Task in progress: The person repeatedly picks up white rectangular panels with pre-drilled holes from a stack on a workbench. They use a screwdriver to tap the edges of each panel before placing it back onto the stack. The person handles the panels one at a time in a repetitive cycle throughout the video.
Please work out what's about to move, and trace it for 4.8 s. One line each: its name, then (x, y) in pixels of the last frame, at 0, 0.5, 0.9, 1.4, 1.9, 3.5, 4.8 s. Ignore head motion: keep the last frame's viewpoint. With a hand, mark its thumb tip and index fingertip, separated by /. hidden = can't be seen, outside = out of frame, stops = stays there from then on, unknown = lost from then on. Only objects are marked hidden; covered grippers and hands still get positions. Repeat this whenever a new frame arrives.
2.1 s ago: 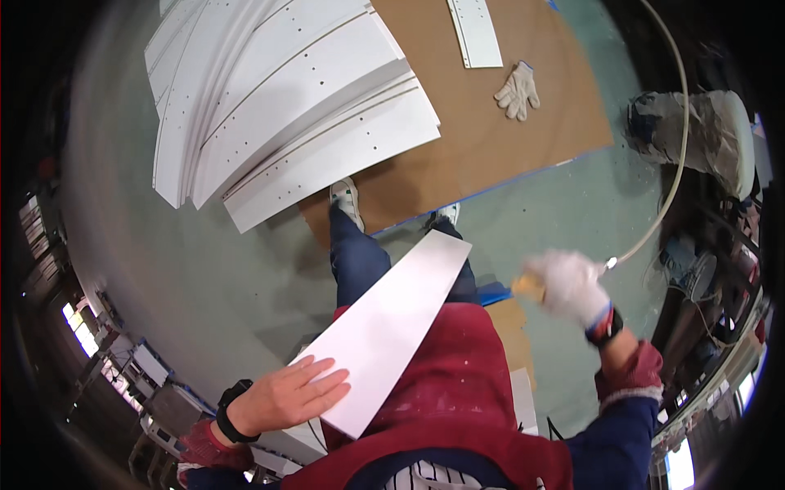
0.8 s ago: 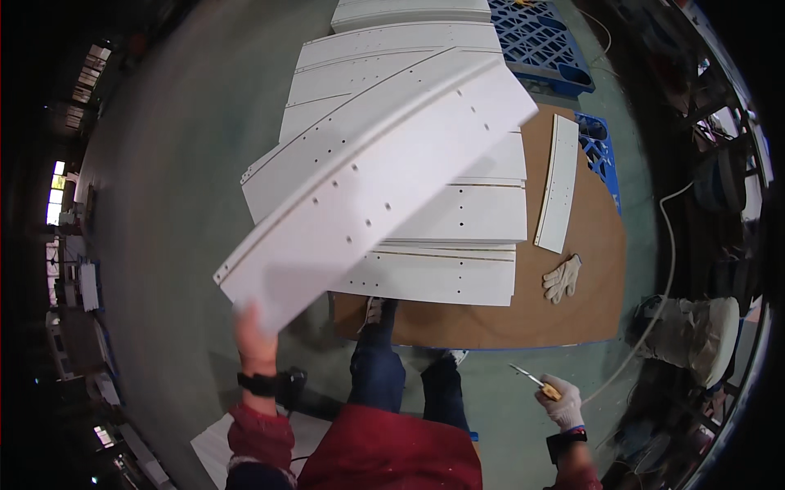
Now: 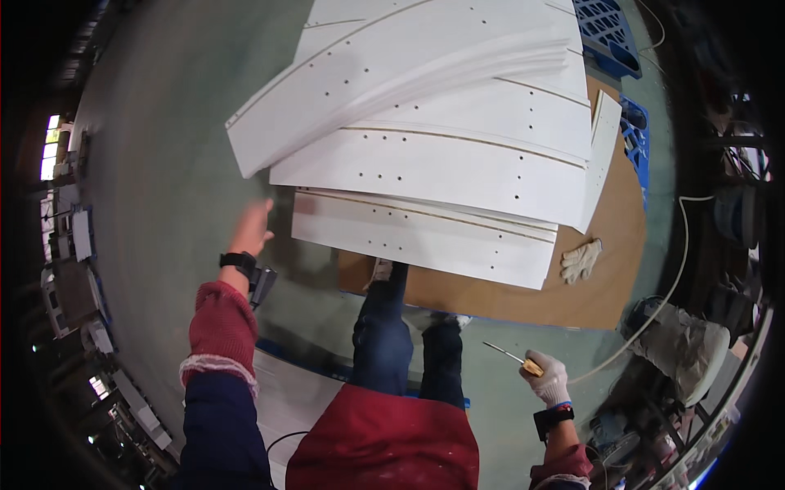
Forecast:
yellow-handled air blow gun: (529, 365) (530, 364) (487, 375) (583, 353) (524, 440) (545, 374) (529, 367)
white drilled panel: (421, 239) (429, 253) (454, 283) (493, 364) (516, 436) (371, 60) (373, 63)
left hand: (267, 197)/(260, 200) (315, 254)/(299, 251) (332, 315)/(334, 295) (332, 414)/(325, 375) (379, 481)/(400, 467) (216, 148)/(223, 144) (238, 133)/(258, 137)
right hand: (524, 369)/(531, 364) (524, 365)/(532, 360) (494, 381)/(493, 356) (569, 361)/(581, 344) (525, 439)/(530, 427) (537, 376)/(544, 370) (522, 367)/(530, 362)

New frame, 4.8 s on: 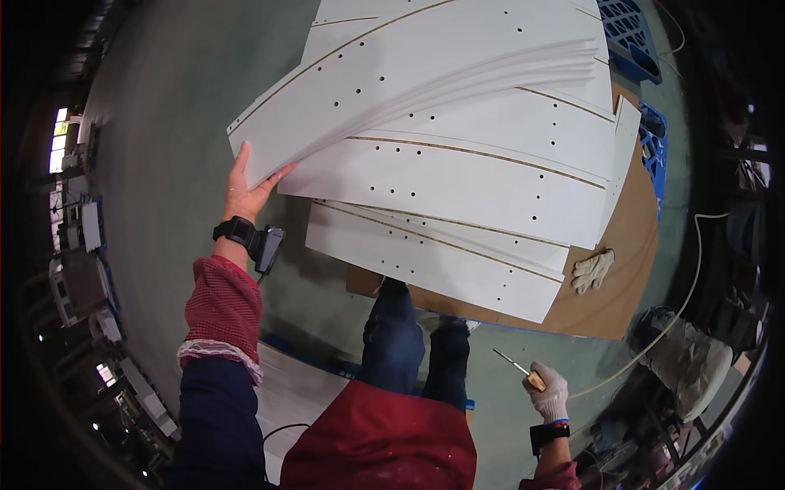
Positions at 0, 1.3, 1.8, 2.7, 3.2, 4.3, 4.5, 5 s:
yellow-handled air blow gun: (534, 380) (531, 383) (539, 380) (551, 431) (509, 453) (538, 403) (521, 392) (514, 392)
white drilled panel: (386, 67) (406, 26) (406, 26) (406, 26) (406, 26) (406, 26) (406, 26) hidden
white drilled panel: (424, 261) (428, 264) (441, 294) (588, 444) (565, 465) (548, 327) (440, 101) (396, 47)
left hand: (244, 140)/(265, 141) (327, 231)/(307, 221) (297, 287)/(299, 275) (381, 457)/(397, 438) (398, 482)/(415, 474) (196, 261)/(208, 235) (192, 200)/(203, 184) (215, 157)/(224, 150)
right hand: (527, 380)/(535, 375) (525, 383)/(534, 378) (532, 378)/(541, 360) (550, 429)/(560, 411) (522, 442)/(530, 433) (532, 407)/(541, 405) (517, 397)/(527, 393) (509, 397)/(519, 392)

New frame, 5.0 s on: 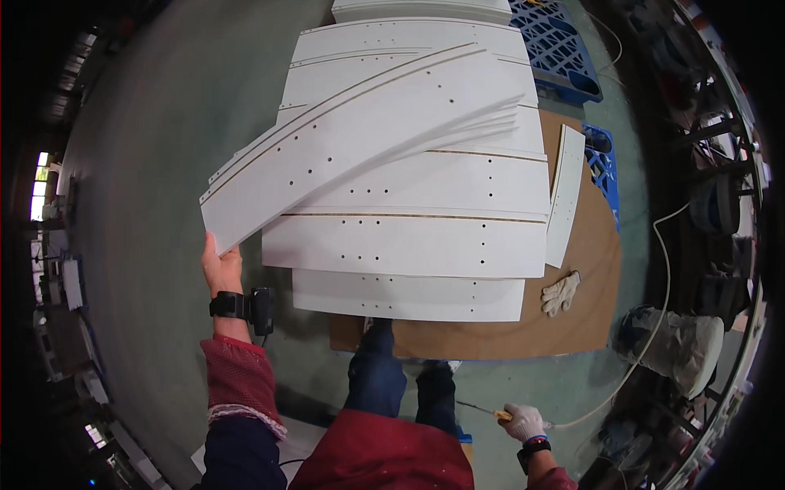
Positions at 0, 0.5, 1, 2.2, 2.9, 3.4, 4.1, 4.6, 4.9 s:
yellow-handled air blow gun: (502, 415) (497, 417) (497, 419) (531, 399) (500, 471) (547, 429) (518, 421) (516, 410) (505, 406)
white drilled panel: (405, 296) (405, 296) (409, 297) (467, 392) (509, 455) (496, 455) (373, 164) (330, 145) (332, 148)
left hand: (203, 232)/(211, 225) (256, 277)/(240, 277) (306, 304)/(300, 305) (360, 448)/(353, 412) (389, 488)/(411, 478) (363, 475)/(364, 456) (212, 265)/(223, 253) (192, 206)/(195, 202) (267, 282)/(253, 271)
right hand: (498, 421)/(506, 415) (493, 422)/(502, 416) (494, 423)/(502, 416) (544, 392)/(549, 380) (512, 460)/(506, 447) (540, 427)/(546, 419) (515, 424)/(523, 418) (512, 413)/(520, 408) (503, 409)/(511, 404)

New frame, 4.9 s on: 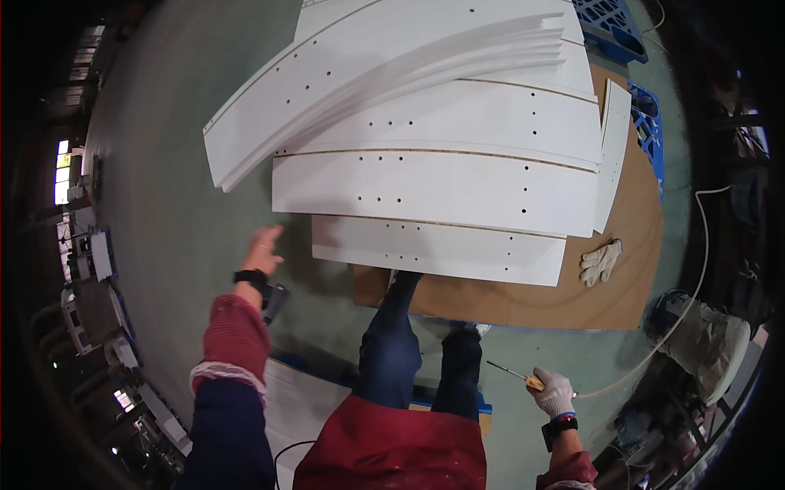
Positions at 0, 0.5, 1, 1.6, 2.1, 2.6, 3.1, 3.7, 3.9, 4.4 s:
yellow-handled air blow gun: (532, 382) (536, 385) (538, 377) (594, 378) (554, 432) (594, 430) (584, 404) (565, 381) (559, 374) (549, 381)
white drilled panel: (433, 250) (444, 258) (471, 295) (518, 397) (511, 480) (509, 456) (390, 95) (337, 61) (344, 46) (344, 46)
left hand: (283, 232)/(270, 221) (336, 264)/(323, 262) (359, 335)/(358, 311) (387, 428)/(381, 405) (418, 484)/(435, 475) (387, 451)/(396, 428) (215, 256)/(228, 227) (223, 152)/(231, 158) (207, 178)/(197, 184) (336, 252)/(314, 248)
right hand: (529, 385)/(539, 380) (532, 387)/(542, 381) (531, 384)/(539, 361) (574, 385)/(588, 365) (552, 439)/(557, 423) (582, 433)/(589, 422) (575, 407)/(583, 397) (557, 378)/(563, 365) (552, 378)/(558, 363) (545, 386)/(551, 380)

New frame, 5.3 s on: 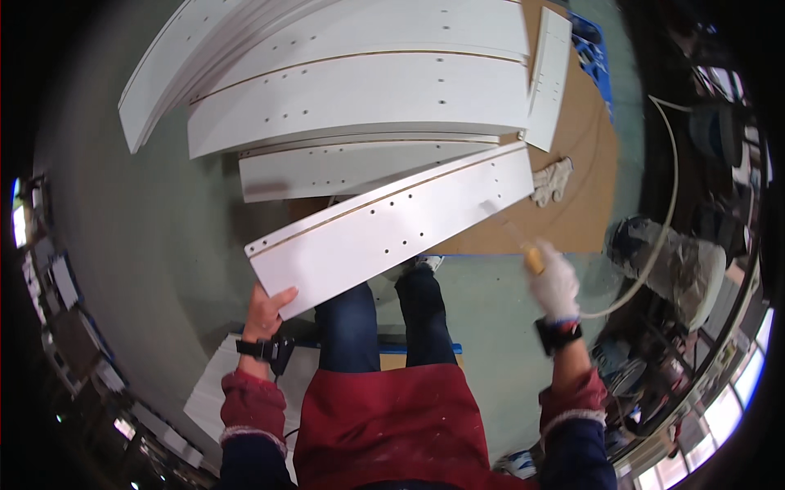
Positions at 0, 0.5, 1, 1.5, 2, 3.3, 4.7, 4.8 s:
yellow-handled air blow gun: (532, 257) (541, 357) (513, 385) (573, 360) (534, 333) (502, 316) stops
white drilled panel: (405, 223) (493, 326) (503, 393) (473, 382) (305, 58) (248, 3) (171, 44) (171, 44)
left hand: (292, 290)/(291, 265) (324, 396)/(336, 370) (364, 453)/(385, 444) (273, 397)/(264, 356) (127, 286)/(125, 245) (133, 112)/(146, 115) (254, 187)/(253, 195) (259, 189)/(257, 196)
right hand: (528, 263)/(531, 244) (539, 347)/(541, 331) (515, 385)/(516, 368) (566, 363)/(572, 353) (528, 339)/(534, 333) (497, 320)/(506, 314) stops

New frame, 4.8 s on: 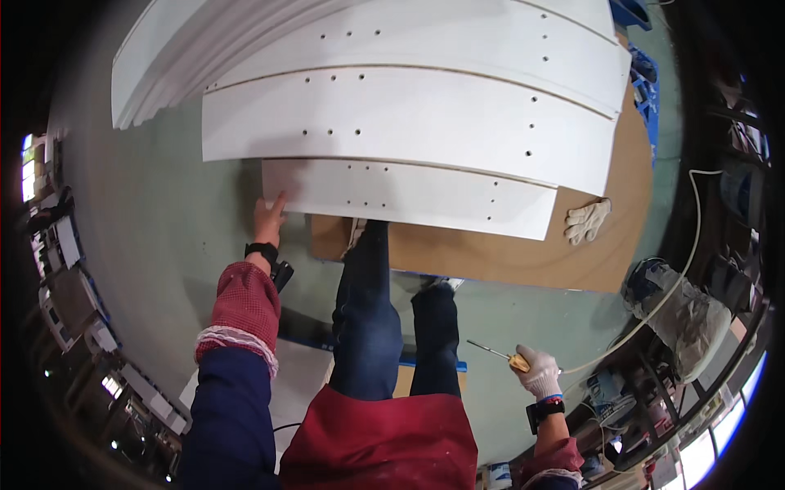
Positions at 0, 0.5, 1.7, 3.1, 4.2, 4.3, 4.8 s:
yellow-handled air blow gun: (516, 361) (520, 345) (561, 326) (503, 428) (516, 363) (513, 360) hidden
white drilled panel: (402, 194) (428, 200) (454, 271) (475, 447) outside outside outside
left hand: (282, 191)/(278, 194) (291, 212)/(289, 214) (341, 332)/(337, 291) (363, 475)/(393, 466) (90, 237)/(102, 196) (77, 202)/(94, 164) (99, 112)/(103, 104)
right hand: (513, 364)/(522, 356) (517, 347)/(525, 341) (556, 324)/(570, 304) (502, 433)/(507, 417) (511, 368)/(522, 361) (508, 365)/(519, 359) (513, 353)/(519, 338)

